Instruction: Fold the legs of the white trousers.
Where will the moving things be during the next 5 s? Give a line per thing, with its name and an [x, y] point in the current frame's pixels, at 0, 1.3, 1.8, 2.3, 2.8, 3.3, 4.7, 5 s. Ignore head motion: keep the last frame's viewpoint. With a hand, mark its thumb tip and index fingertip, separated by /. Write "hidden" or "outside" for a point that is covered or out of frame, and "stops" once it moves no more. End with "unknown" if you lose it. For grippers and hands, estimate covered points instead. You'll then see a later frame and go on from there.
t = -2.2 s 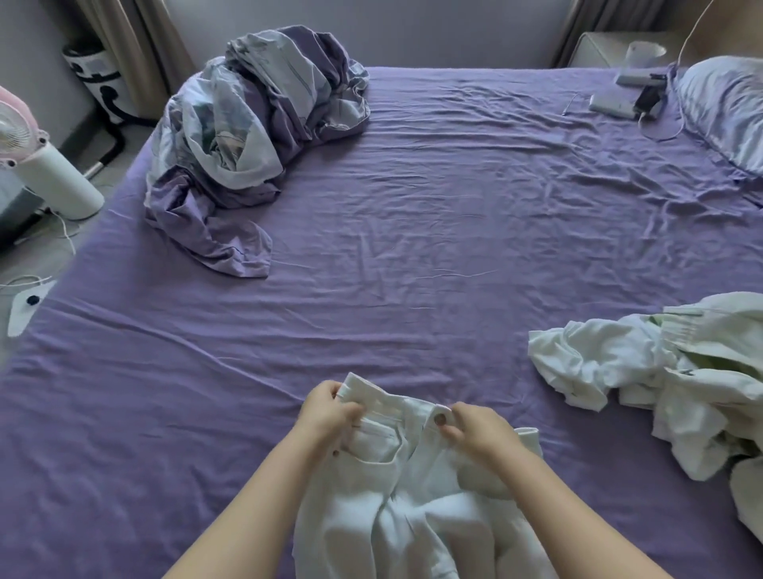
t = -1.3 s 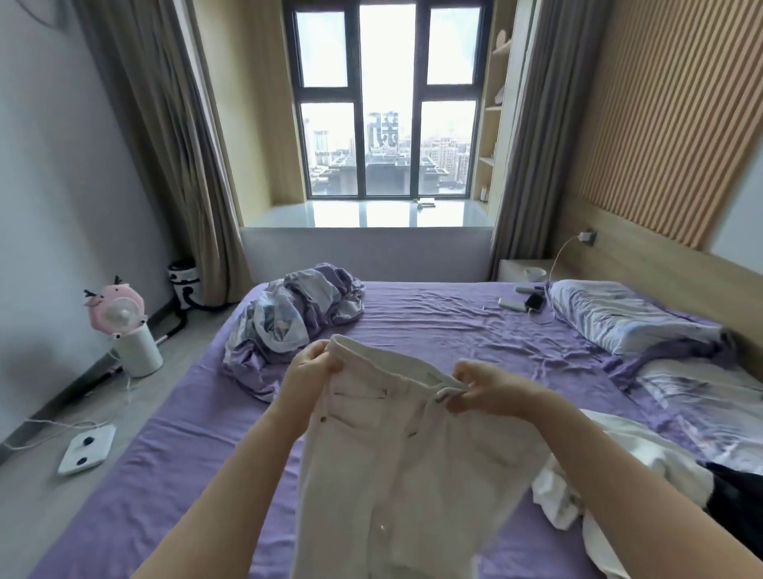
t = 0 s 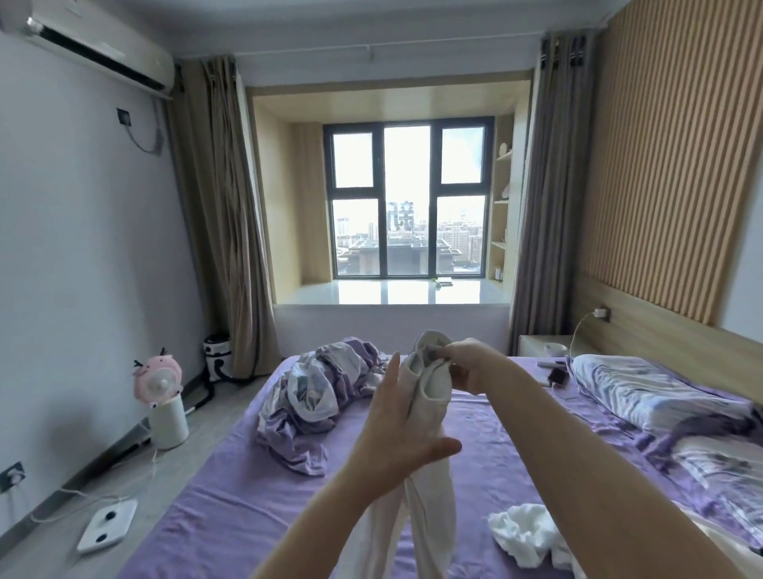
white trousers: [427, 478] [386, 482] [383, 463] [393, 391] [366, 402] [337, 504] [330, 509] [331, 491]
left hand: [458, 440]/[416, 352] [381, 389]/[362, 328] [381, 351]/[351, 275] [381, 237]/[380, 257] [365, 277]/[326, 230] [365, 432]/[370, 377] [343, 364]/[350, 333] [303, 346]/[303, 321]
right hand: [429, 358]/[430, 361] [390, 354]/[406, 363] [372, 363]/[400, 331] [407, 261]/[456, 186] [388, 325]/[406, 311] [341, 431]/[364, 393] [402, 492]/[388, 491] [412, 491]/[409, 491]

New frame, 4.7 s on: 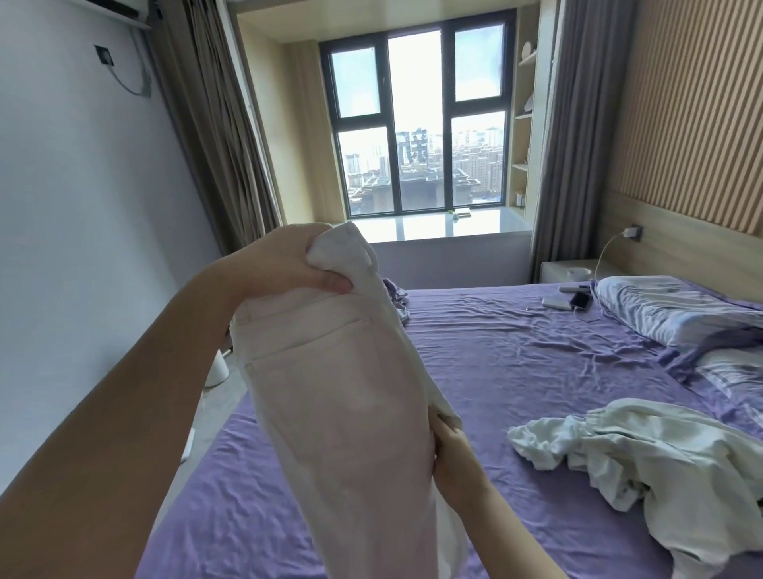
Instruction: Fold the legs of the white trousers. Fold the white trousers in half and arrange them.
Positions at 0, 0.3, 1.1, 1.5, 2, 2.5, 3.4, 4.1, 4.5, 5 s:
white trousers: [352, 424] [352, 409] [430, 432] [437, 533] outside outside outside outside outside outside
left hand: [352, 289]/[356, 256] [310, 274]/[307, 249] [318, 297]/[305, 291] [343, 419]/[313, 417] [239, 533]/[217, 544] [222, 546]/[205, 558] outside/[279, 563] outside/[282, 570] outside/[298, 577] [411, 578]/[421, 563]
right hand: [421, 409]/[408, 408] [431, 407]/[428, 407] [516, 350]/[533, 369] [465, 447]/[469, 456] [376, 496]/[380, 511] [336, 519]/[340, 531] [346, 512]/[349, 519] outside/[304, 564] outside outside

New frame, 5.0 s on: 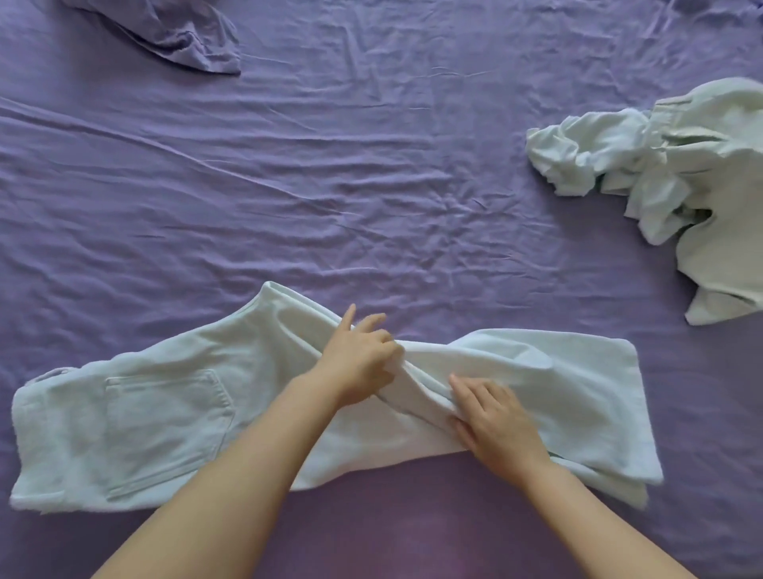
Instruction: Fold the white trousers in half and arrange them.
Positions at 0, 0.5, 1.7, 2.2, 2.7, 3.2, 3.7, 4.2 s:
white trousers: [352, 418] [391, 410] [402, 324] [418, 333] [371, 351] [351, 344] [316, 374] [354, 352]
left hand: [391, 366]/[402, 341] [434, 347]/[424, 336] [536, 278]/[542, 270] [555, 272]/[550, 277] [370, 278]/[370, 276] [191, 337]/[193, 336] [401, 375]/[409, 351] [471, 395]/[491, 359]
right hand: [453, 411]/[453, 376] [527, 377]/[524, 358] [607, 310]/[621, 288] [555, 318]/[549, 298] [429, 371]/[424, 323] [312, 404]/[324, 376] [445, 370]/[442, 367] [572, 367]/[571, 322]

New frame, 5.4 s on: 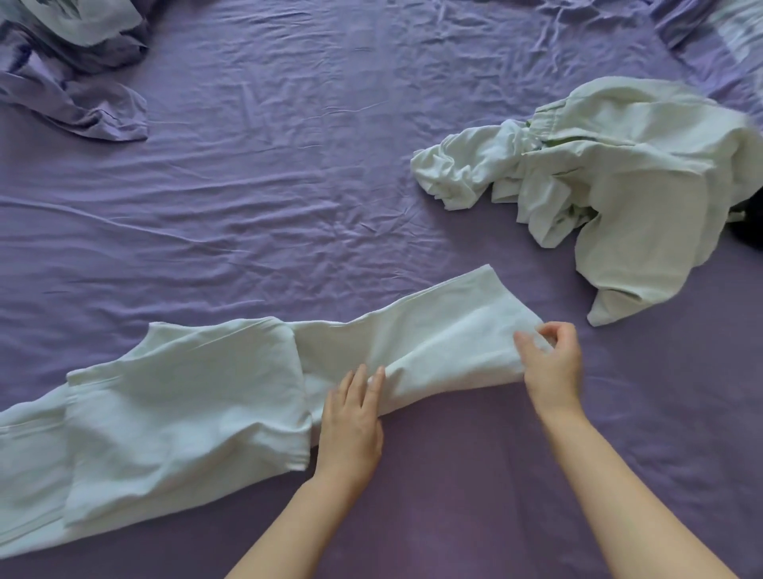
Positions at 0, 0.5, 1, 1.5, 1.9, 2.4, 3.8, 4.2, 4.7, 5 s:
white trousers: [244, 400] [240, 400] [244, 397] [253, 398] [251, 400] [253, 405] [227, 413] [204, 414] [224, 417] [164, 455]
left hand: [365, 443]/[380, 377] [324, 489]/[357, 424] [338, 461]/[371, 414] [379, 410]/[369, 378] [378, 425]/[366, 385] [368, 429]/[347, 387] [263, 489]/[268, 482] [128, 472]/[118, 453] [121, 463]/[82, 457] [134, 419]/[116, 382]
right hand: [521, 330]/[533, 330] [533, 418]/[525, 396] [385, 323]/[375, 307] [381, 382]/[381, 349] [419, 450]/[406, 422] [444, 435]/[442, 399] [318, 540]/[306, 472] [211, 477]/[187, 453] [232, 501]/[249, 441] [207, 414]/[230, 373]

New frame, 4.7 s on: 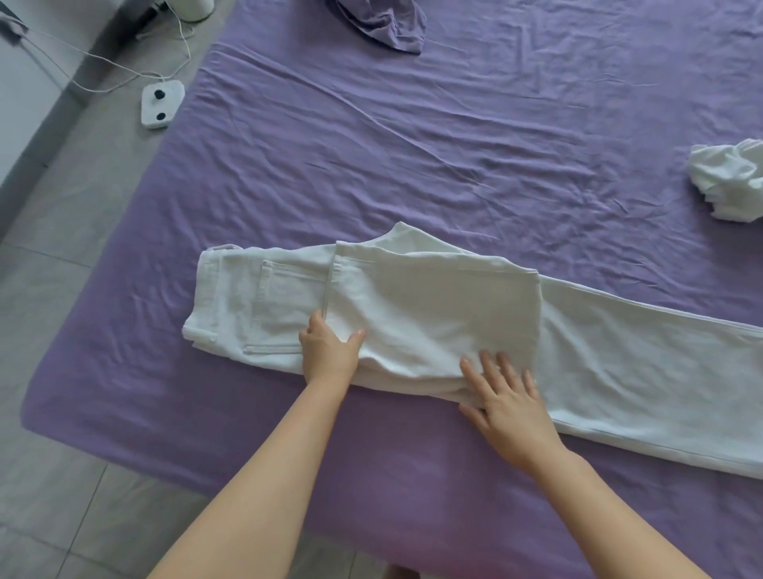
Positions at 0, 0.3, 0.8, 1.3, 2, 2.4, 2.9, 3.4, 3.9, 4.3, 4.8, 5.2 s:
white trousers: [465, 328] [483, 333] [543, 339] [512, 335] [488, 333] [495, 334] [474, 334] stops
left hand: [360, 330]/[323, 312] [465, 292]/[454, 254] outside [616, 386]/[602, 353] [613, 421]/[615, 391] [609, 407]/[581, 373] [559, 407]/[521, 344] [545, 342]/[525, 302] [547, 354]/[515, 308] [540, 377]/[512, 342] [435, 350]/[417, 309] [326, 312]/[311, 276]
right hand: [462, 402]/[463, 359] [510, 315]/[516, 289] outside outside [752, 485]/[742, 462] outside/[759, 481] [669, 434]/[641, 427] [574, 352]/[577, 324] [680, 368]/[694, 344] [607, 382]/[607, 356] [501, 375]/[504, 352] [358, 337]/[368, 308]

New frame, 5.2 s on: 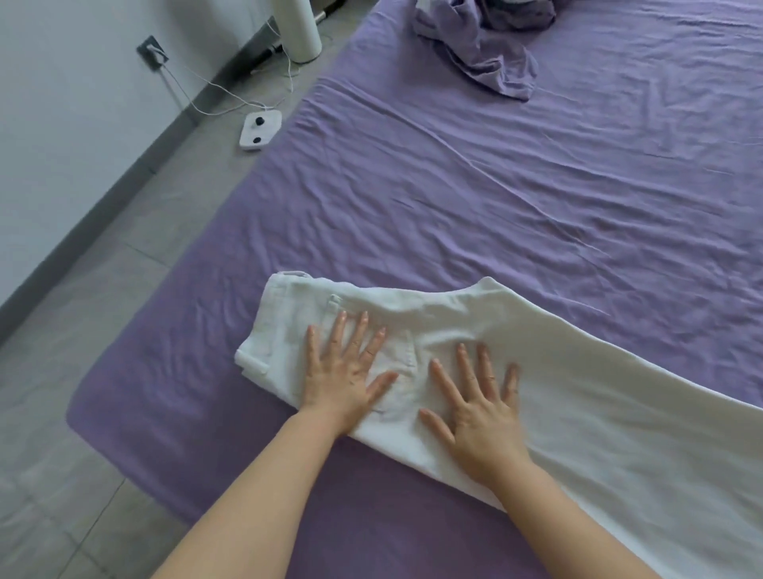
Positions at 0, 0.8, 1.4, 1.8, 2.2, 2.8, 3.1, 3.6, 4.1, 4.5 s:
white trousers: [554, 412] [543, 407] [695, 483] [744, 497] [690, 490] [708, 495] [704, 489] [722, 502] [716, 499] [716, 499]
left hand: [393, 368]/[379, 320] [302, 313]/[266, 326] [576, 385]/[575, 323] [566, 420]/[591, 391] [564, 415]/[535, 361] [592, 416]/[561, 373] [595, 425]/[571, 377] [594, 426]/[573, 372] [692, 503]/[678, 443] [710, 515]/[675, 450]
right hand: [423, 402]/[436, 367] [383, 390]/[395, 341] [527, 295]/[526, 270] [632, 438]/[651, 396] [592, 433]/[598, 404] [650, 472]/[691, 431] [687, 489]/[732, 452] [657, 455]/[693, 412] [731, 509]/[714, 453] outside

